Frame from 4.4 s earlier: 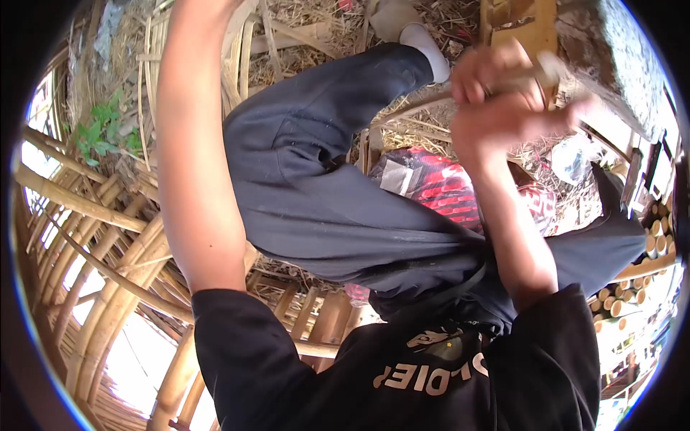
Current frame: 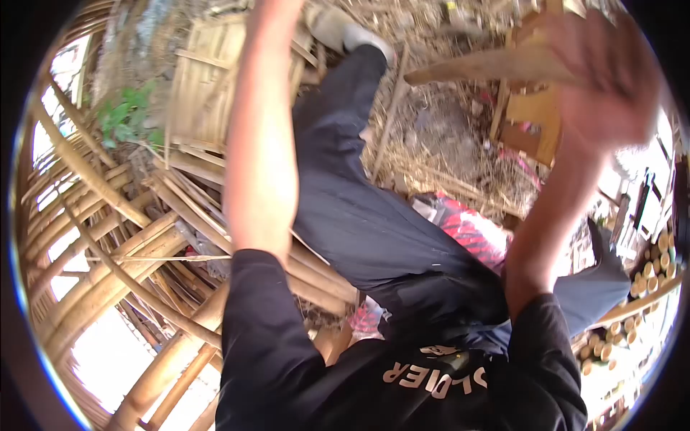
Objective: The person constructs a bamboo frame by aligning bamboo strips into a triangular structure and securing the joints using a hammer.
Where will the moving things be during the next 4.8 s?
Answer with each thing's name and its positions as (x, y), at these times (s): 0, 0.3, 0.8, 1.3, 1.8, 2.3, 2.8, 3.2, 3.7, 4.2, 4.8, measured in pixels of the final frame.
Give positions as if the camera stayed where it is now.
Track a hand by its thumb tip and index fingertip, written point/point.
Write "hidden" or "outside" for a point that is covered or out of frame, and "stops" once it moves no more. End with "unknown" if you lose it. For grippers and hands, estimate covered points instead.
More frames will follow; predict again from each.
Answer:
single bamboo strip: (512, 65) (637, 138) (624, 219) (618, 236) (603, 268) (616, 263) (625, 264) (660, 280) (654, 266) (648, 258) (653, 279)
V-shaped frame of two joined bamboo strips: hidden hidden hidden (614, 38) (560, 117) (503, 134) (499, 110) (526, 99) (621, 164) (605, 176) (587, 162)

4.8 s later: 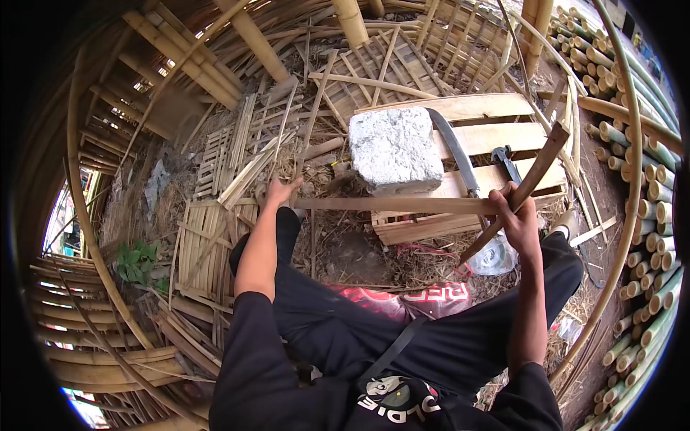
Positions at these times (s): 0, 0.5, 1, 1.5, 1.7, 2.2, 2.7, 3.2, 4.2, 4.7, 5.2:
single bamboo strip: (514, 203) (502, 200) (513, 200) (499, 207) (491, 207) (521, 207) (529, 189) (533, 200) (436, 136) (437, 163) (447, 144)
V-shaped frame of two joined bamboo strips: (394, 204) (363, 201) (371, 193) (362, 198) (360, 195) (393, 165) (405, 158) (403, 163) (352, 197) (369, 197) (375, 204)
left hand: (303, 178)/(275, 177) (251, 150)/(256, 167) (273, 155)/(268, 158) (283, 156)/(267, 157) (282, 155)/(270, 153) (324, 120)/(321, 128) (336, 119)/(323, 126) (312, 126)/(298, 138) (281, 155)/(271, 171) (279, 157)/(265, 166) (272, 158)/(267, 171)
right hand: (493, 193)/(497, 207) (488, 184)/(487, 201) (504, 174)/(506, 197) (487, 193)/(493, 208) (473, 194)/(484, 213) (508, 179)/(520, 208) (515, 177)/(527, 200) (510, 180)/(518, 189) (403, 108)/(438, 102) (459, 215)/(489, 217) (489, 208)/(477, 214)

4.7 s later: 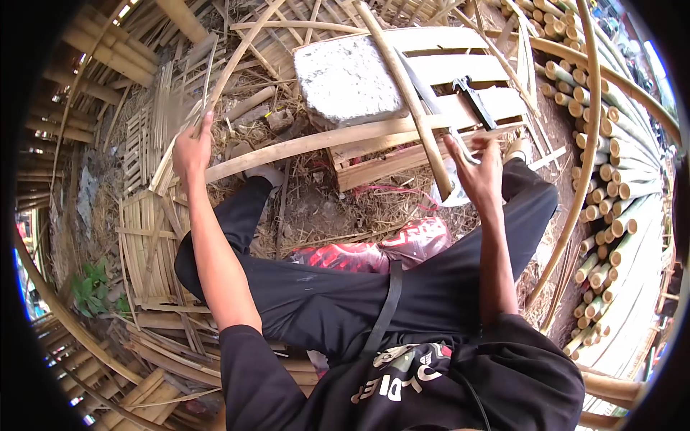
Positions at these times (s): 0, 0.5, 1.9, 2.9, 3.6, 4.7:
single bamboo strip: (408, 92) (417, 71) (414, 48) (366, 104) (362, 93) (358, 78)
V-shaped frame of two joined bamboo strips: (323, 140) (327, 148) (351, 155) (371, 243) (378, 236) (377, 232)
left hand: (212, 113)/(195, 130) (203, 116)/(198, 135) (231, 119)/(216, 142) (238, 241)/(203, 239) (291, 27)/outside (254, 77)/(255, 85)
right hand: (442, 145)/(469, 145) (473, 136)/(457, 143) (501, 115)/(497, 130) (475, 113)/(477, 124) (474, 102)/(469, 116) (456, 124)/(460, 119)

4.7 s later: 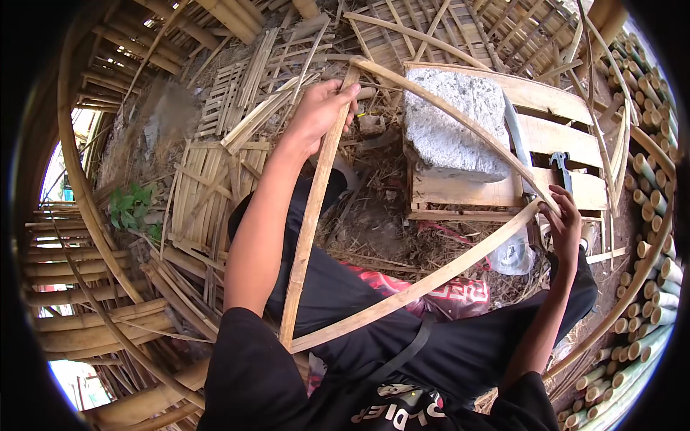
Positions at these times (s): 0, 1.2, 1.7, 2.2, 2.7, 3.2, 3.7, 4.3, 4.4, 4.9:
single bamboo strip: (464, 121) (433, 101) (520, 117) (438, 90) (368, 148) (352, 148) (351, 143) (355, 144) (351, 144) (385, 112)
black claw hammer: (564, 175) (564, 175) (567, 181) (598, 195) (549, 192) (572, 173) (532, 176) (525, 177) (525, 175) (558, 159)
left hand: (359, 86)/(358, 94) (425, 92)/(443, 153) (477, 184)/(448, 190) (469, 79)/(439, 116) (377, 160)/(340, 149) (370, 163)/(338, 138) (367, 155)/(334, 125) (366, 159)/(333, 141) (365, 156)/(329, 143) (358, 120)/(324, 156)
right hand: (541, 207)/(547, 201) (534, 205)/(556, 205) (568, 185)/(574, 196) (608, 200)/(583, 223) (561, 192)/(536, 220) (585, 190)/(542, 208) (554, 174)/(527, 195) (539, 191)/(512, 211) (542, 184)/(520, 212) (574, 174)/(549, 189)

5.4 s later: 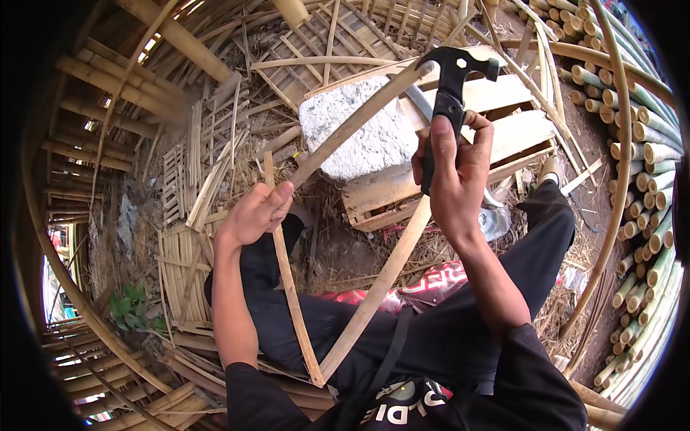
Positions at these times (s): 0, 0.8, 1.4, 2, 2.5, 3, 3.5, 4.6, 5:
single bamboo strip: (318, 157) (313, 163) (318, 167) (318, 164) (291, 159) (200, 159) (243, 276) (271, 262) (272, 279)
black claw hammer: (445, 113) (436, 120) (443, 119) (463, 76) (432, 29) (325, 56) (339, 236) (423, 216) (401, 210)
left hand: (285, 183)/(269, 217) (287, 183)/(268, 218) (296, 185)/(275, 217) (296, 178)/(286, 206) (277, 165)/(273, 200) (209, 177)/(190, 176) (236, 293)/(220, 295) (250, 286)/(238, 280) (281, 288)/(253, 284)
right hand: (435, 122)/(450, 120) (419, 135)/(446, 132) (436, 135)/(464, 150) (445, 84)/(487, 98) (423, 38)/(460, 46) (305, 45)/(334, 97) (321, 228)/(358, 254) (413, 228)/(458, 225) (393, 223)/(429, 238)

